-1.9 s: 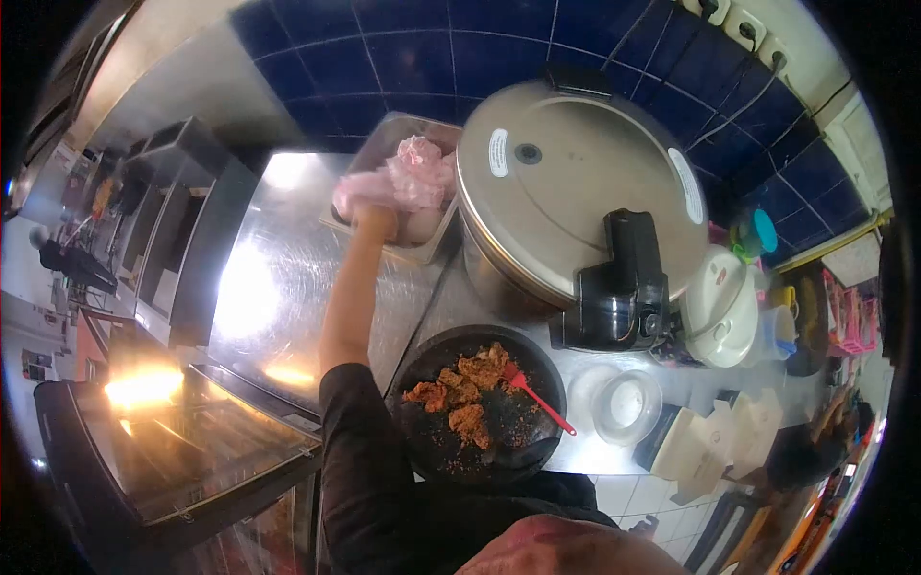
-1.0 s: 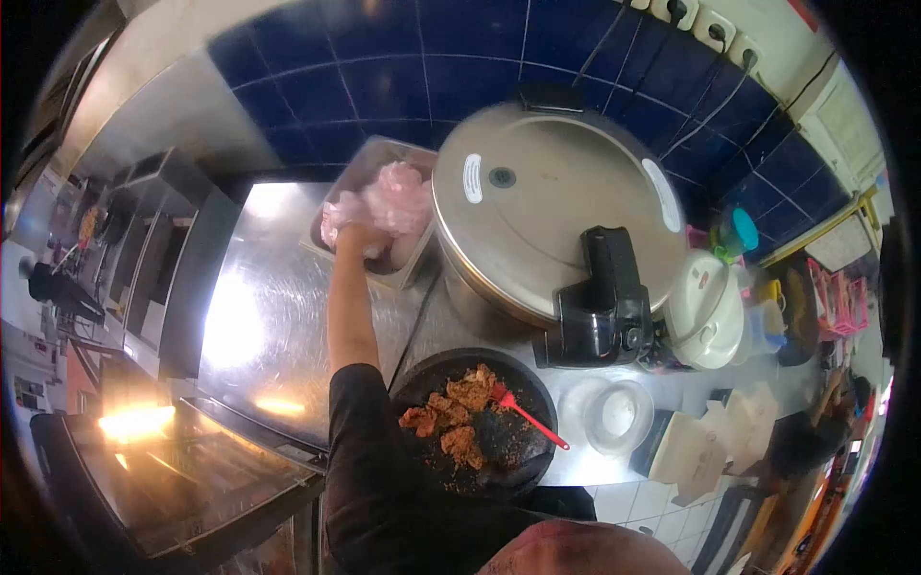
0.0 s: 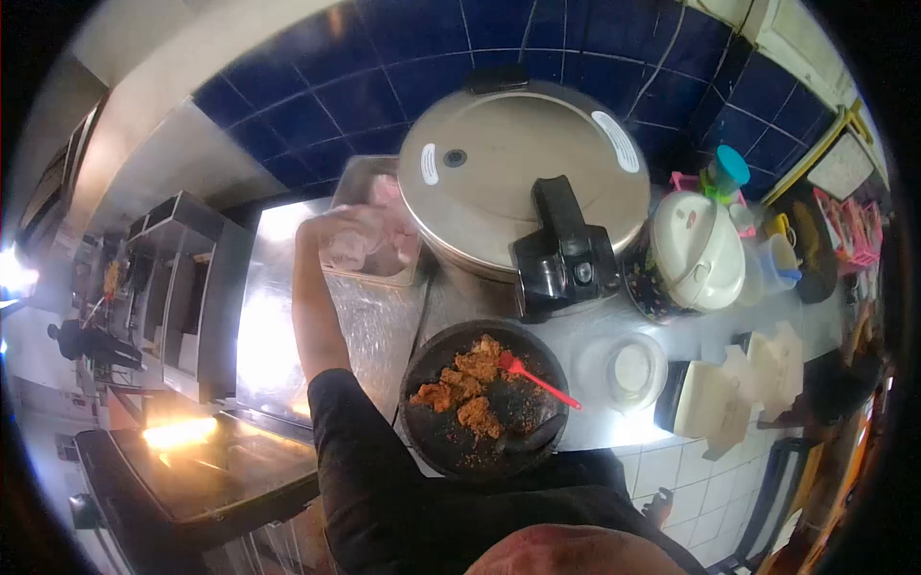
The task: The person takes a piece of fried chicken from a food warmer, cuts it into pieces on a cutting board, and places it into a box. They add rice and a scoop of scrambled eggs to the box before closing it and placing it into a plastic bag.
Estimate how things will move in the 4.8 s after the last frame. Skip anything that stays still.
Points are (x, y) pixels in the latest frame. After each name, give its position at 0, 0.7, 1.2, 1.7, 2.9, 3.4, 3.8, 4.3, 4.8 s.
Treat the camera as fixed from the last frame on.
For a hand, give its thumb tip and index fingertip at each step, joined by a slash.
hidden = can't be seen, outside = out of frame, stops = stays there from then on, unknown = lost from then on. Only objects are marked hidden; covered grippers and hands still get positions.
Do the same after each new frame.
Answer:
paper-wrapped rice ball: (350, 237) (332, 216) (322, 231) (387, 272) (694, 366) (700, 371) stops
paper-wrapped rice ball: (345, 254) (345, 244) (334, 257) (390, 315) (655, 425) (792, 365) hidden hidden hidden
paper takeaway box: (771, 368) (771, 368) (771, 368) (771, 368) (771, 368) (771, 368) (773, 351) (777, 378) (774, 390)
left hand: (370, 233)/(372, 218) (328, 218)/(324, 198) (318, 240)/(312, 216) (388, 300)/(421, 280) (680, 400)/(675, 397) (705, 419)/(693, 405) (499, 550)/(486, 556) (420, 509)/(388, 533) (440, 513)/(406, 540)
right hand: (657, 493)/(660, 485) (656, 491)/(662, 483) (659, 483)/(664, 475) (672, 473)/(672, 471) (731, 388)/(744, 367) (785, 371)/(793, 355) (756, 346)/(752, 339) (780, 377)/(789, 365) (779, 399)/(787, 386)

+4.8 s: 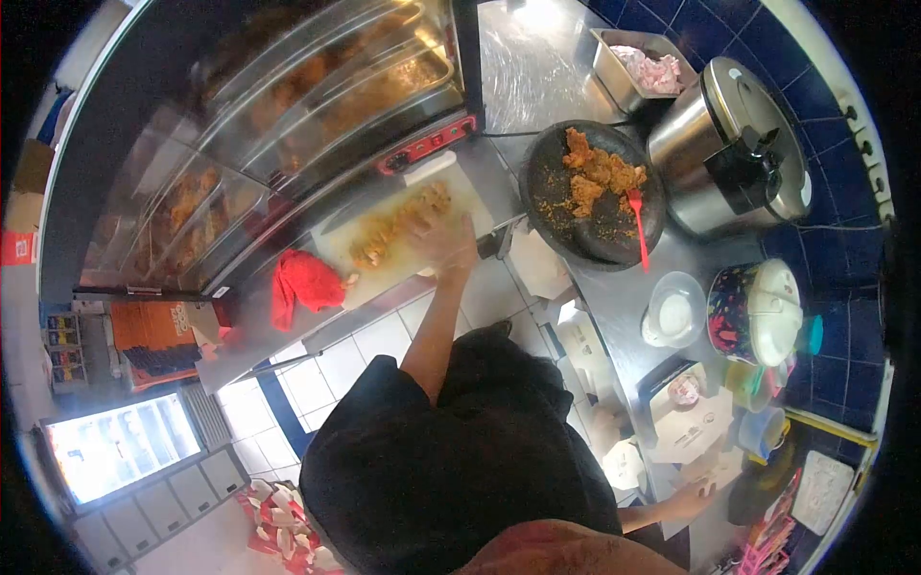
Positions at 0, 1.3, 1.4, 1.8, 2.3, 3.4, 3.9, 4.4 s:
cut fried chicken portion: (422, 210) (530, 237) (614, 322) (669, 410) (663, 404) stops
cut fried chicken portion: (374, 240) (374, 240) (374, 240) (374, 240) (374, 240) (382, 228) (390, 214) (447, 217)
left hand: (471, 211)/(422, 193) (561, 258)/(560, 244) (634, 346)/(646, 327) (671, 436)/(687, 417) (487, 244)/(466, 223) (410, 200)/(361, 204) (405, 197)/(395, 203) (456, 199)/(455, 192)
right hand: (709, 475)/(715, 479) (670, 496)/(678, 499) (662, 491)/(670, 495) (611, 494)/(620, 499) (548, 446)/(552, 445) (571, 418)/(574, 418) (554, 433)/(558, 431) (556, 461)/(558, 463)

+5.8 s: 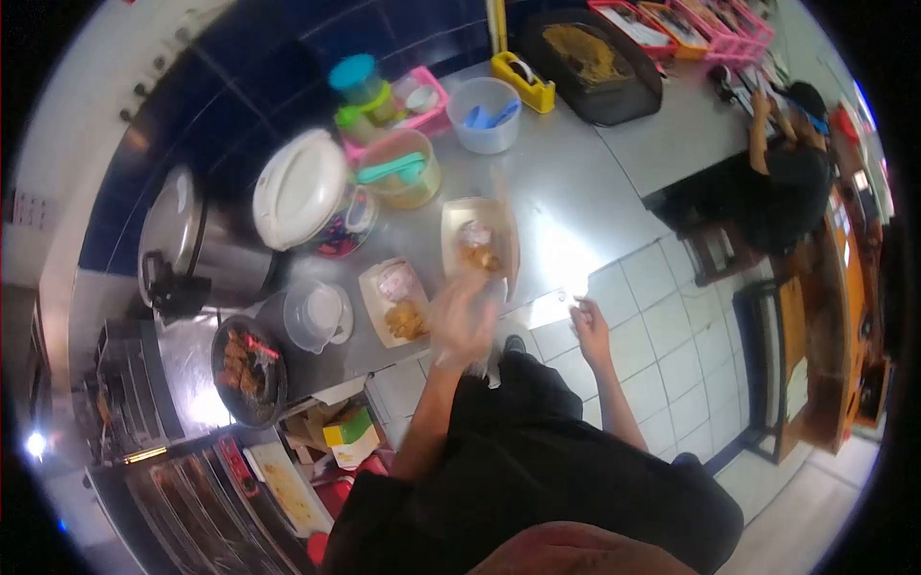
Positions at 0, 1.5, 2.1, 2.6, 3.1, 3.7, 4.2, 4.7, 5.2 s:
paper-wrapped rice ball: (394, 282) (682, 119) hidden hidden hidden hidden hidden hidden hidden
cut fried chicken portion: (406, 319) (687, 143) hidden hidden hidden hidden hidden hidden hidden
paper takeaway box: (399, 302) (687, 128) (699, 116) stops
paper takeaway box: (478, 240) (722, 121) (726, 109) stops
left hand: (477, 291)/(463, 272) (675, 129)/(671, 132) (642, 287)/(647, 291) (443, 548)/(434, 526) (333, 565)/(329, 548) (301, 543)/(297, 529) (304, 528)/(302, 517) outside (743, 396)/(734, 419)
right hand: (570, 310)/(577, 297) (745, 136)/(749, 125) (658, 291)/(651, 290) (428, 469)/(429, 467) (279, 503)/(275, 502) (265, 467)/(255, 468) (271, 489)/(267, 488) outside (668, 484)/(676, 478)

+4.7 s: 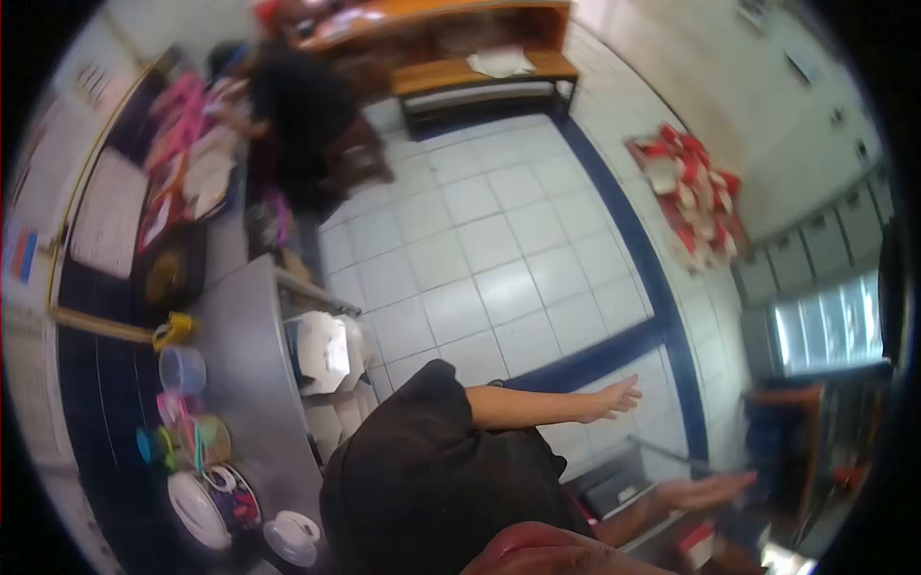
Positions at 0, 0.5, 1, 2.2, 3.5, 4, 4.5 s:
left hand: (639, 376)/(642, 397) (334, 178)/(364, 179) (242, 249)/(248, 249) (203, 235)/(202, 247) (207, 241)/(206, 253) stops
right hand: (696, 463)/(719, 459) (484, 229)/(481, 219) (283, 129)/(280, 130) (166, 130)/(163, 131) (164, 123)/(164, 122) (163, 120)/(163, 118) (140, 113)/(140, 113)

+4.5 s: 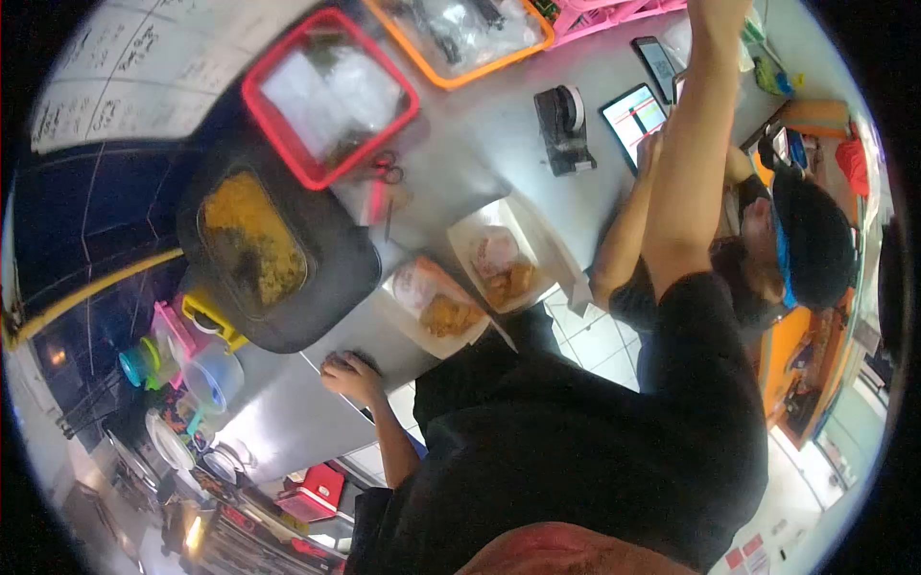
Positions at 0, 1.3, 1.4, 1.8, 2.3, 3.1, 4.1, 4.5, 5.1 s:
black mesh food cover: (271, 241) (271, 241) (271, 241) (271, 241) (271, 241) (271, 241) (173, 235) (177, 208) (158, 213)
small clear packet of green garnish: hidden (305, 50) (305, 50) (320, 33) (295, 88) (419, 241) (419, 241) (432, 261) (440, 269)
left hand: (346, 350)/(332, 354) (313, 341)/(324, 328) (312, 342)/(323, 329) (310, 342)/(325, 333) (315, 338)/(323, 329) (290, 346)/(302, 335) (168, 401)/(174, 359) (146, 396)/(150, 350) (111, 391)/(120, 349)

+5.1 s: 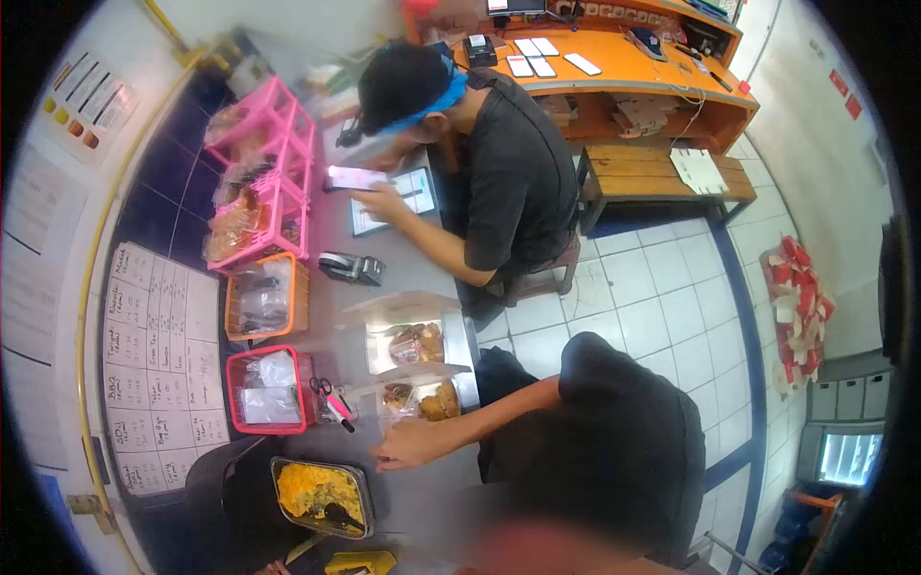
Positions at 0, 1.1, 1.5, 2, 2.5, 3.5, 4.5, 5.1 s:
small black tongs: (340, 516) (321, 521) (327, 509) (319, 518) (292, 494) (331, 521) (390, 440) (341, 485)
right hand: (381, 464)/(386, 450) (339, 526)/(343, 518) (349, 516)/(348, 514) (343, 513)/(338, 508) (318, 481)/(304, 479) (342, 504)/(341, 501) (425, 424)/(413, 420) (378, 461)/(361, 462)

